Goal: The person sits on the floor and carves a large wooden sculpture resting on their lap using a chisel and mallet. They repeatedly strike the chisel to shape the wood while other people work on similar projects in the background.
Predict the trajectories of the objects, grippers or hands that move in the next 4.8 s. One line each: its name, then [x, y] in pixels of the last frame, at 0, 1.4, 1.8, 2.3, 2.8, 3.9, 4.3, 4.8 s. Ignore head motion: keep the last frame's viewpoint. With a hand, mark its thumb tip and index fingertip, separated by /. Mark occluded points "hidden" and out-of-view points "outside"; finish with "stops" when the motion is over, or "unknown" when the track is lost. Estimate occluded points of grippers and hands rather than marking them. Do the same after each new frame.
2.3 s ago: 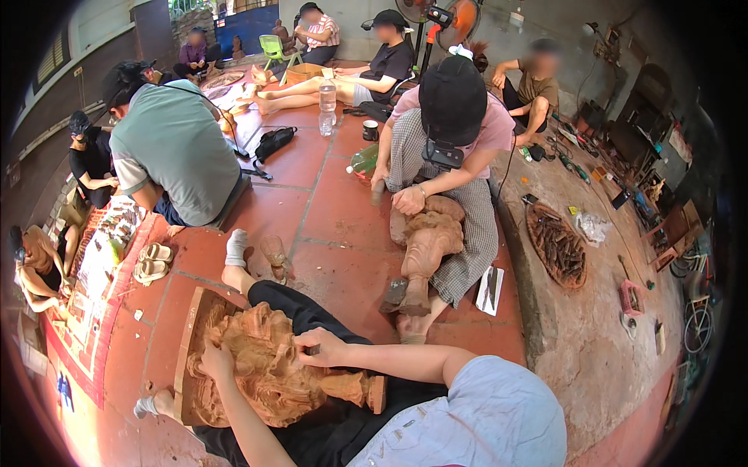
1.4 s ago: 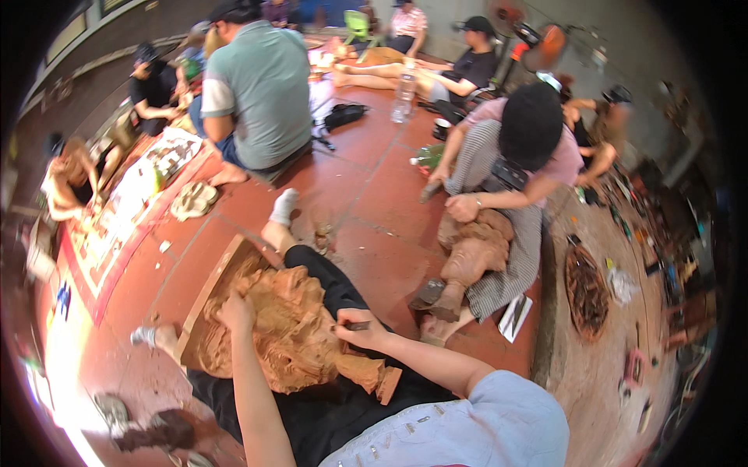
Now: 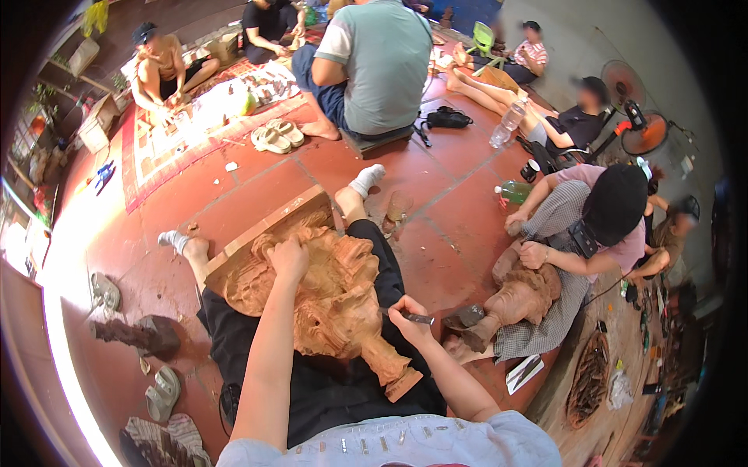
small metal carving chisel: [413, 316] [412, 316] [412, 319] [408, 308] [411, 327] [406, 313] [409, 308] [405, 295]
right hand: [391, 310]/[396, 313] [390, 308]/[394, 312] [391, 310]/[395, 314] [389, 302]/[394, 306] [389, 314]/[395, 316] [386, 300]/[394, 305] [388, 298]/[396, 303] [386, 289]/[395, 296]

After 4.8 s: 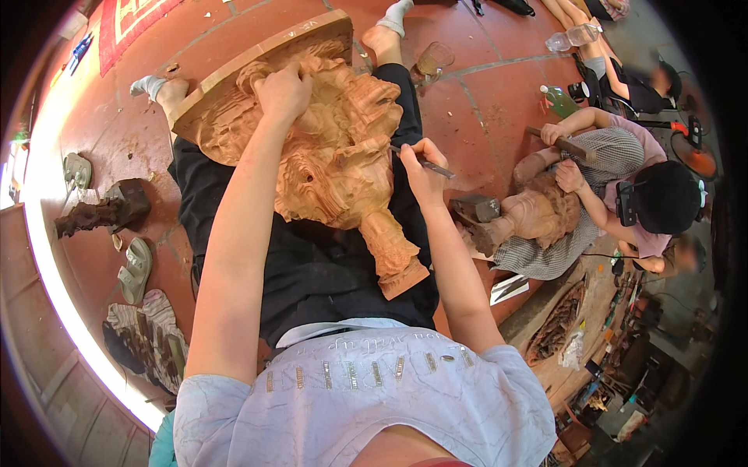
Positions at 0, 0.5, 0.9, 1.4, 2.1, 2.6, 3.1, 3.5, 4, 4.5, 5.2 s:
small metal carving chisel: [427, 165] [417, 179] [417, 181] [421, 176] [419, 179] [424, 175] [426, 166] [424, 177] [429, 177] [430, 161] [421, 162]

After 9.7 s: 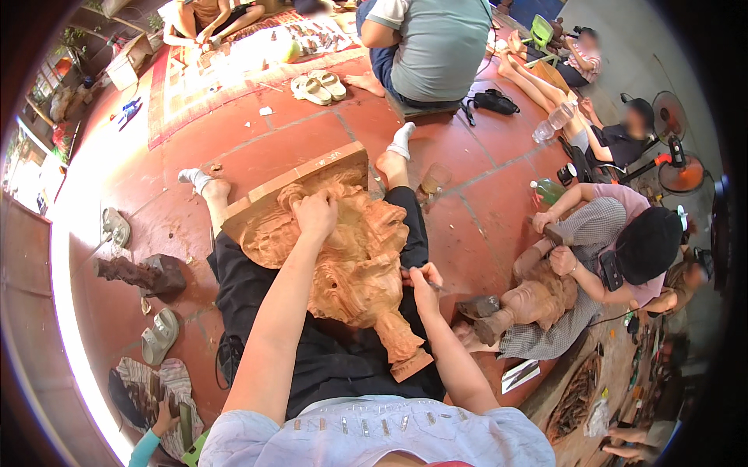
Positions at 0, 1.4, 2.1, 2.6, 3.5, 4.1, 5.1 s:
small metal carving chisel: [423, 280] [440, 275] [426, 291] [413, 273] [422, 281] [425, 273] [429, 276]
left hand: [331, 198]/[326, 200] [351, 211]/[349, 208] [345, 194]/[337, 179] [335, 203]/[331, 188] stops
right hand: [413, 266]/[415, 273] [430, 263]/[430, 271] [406, 281]/[411, 286] [400, 272]/[407, 276] [406, 272]/[412, 279] [404, 261]/[409, 269] [406, 266]/[414, 273]

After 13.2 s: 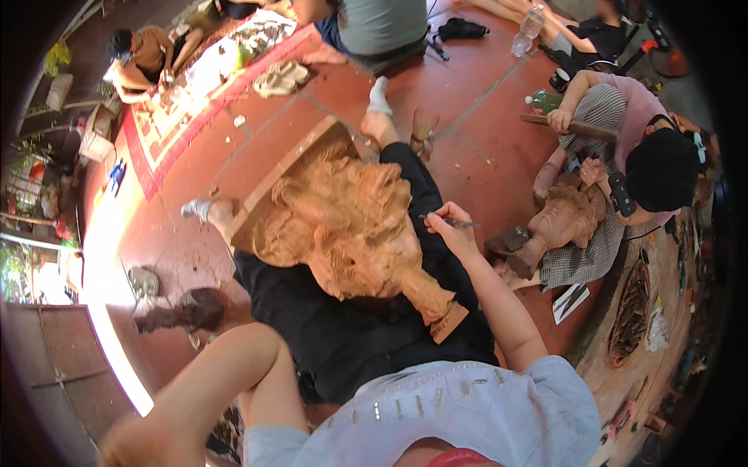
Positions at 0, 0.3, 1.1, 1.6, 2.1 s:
small metal carving chisel: [453, 222] [441, 223] [427, 223] [439, 235] hidden
large light-brown wooden sculpture: [347, 222] [347, 222] [366, 228] [360, 227] [354, 229]
left hand: outside [246, 156]/[231, 143] [344, 178]/[337, 179] [341, 186]/[331, 193] [348, 183]/[336, 194]
right hand: [434, 214]/[438, 218] [419, 217]/[427, 224] [416, 224]/[428, 230] [428, 234]/[437, 240] [702, 176]/[697, 172]

